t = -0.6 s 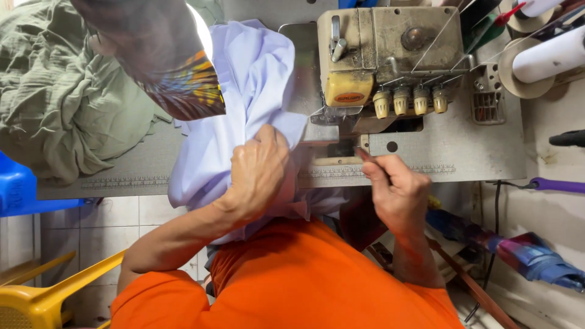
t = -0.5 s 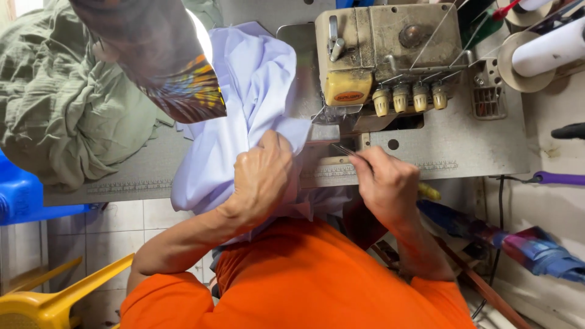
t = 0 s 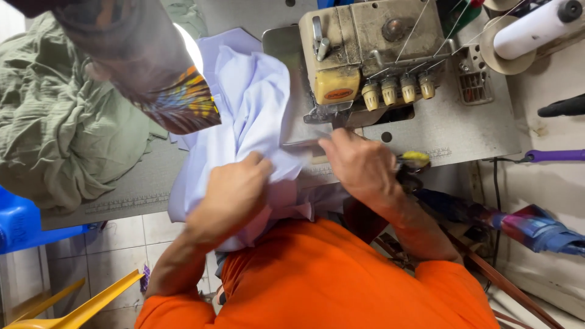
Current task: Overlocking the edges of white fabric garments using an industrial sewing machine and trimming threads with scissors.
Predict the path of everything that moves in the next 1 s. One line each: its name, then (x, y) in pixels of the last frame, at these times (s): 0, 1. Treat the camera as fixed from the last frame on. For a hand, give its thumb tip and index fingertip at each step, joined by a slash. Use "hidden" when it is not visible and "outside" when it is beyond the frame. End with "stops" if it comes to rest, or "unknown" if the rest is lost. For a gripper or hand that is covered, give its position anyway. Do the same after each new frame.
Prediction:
white fabric garment: (242, 133) (244, 189)
scissors with yellow handles: (402, 161) (497, 177)
left hand: (257, 179)/(261, 175) (233, 228)/(237, 220)
right hand: (324, 142)/(336, 146) (522, 148)/(510, 147)

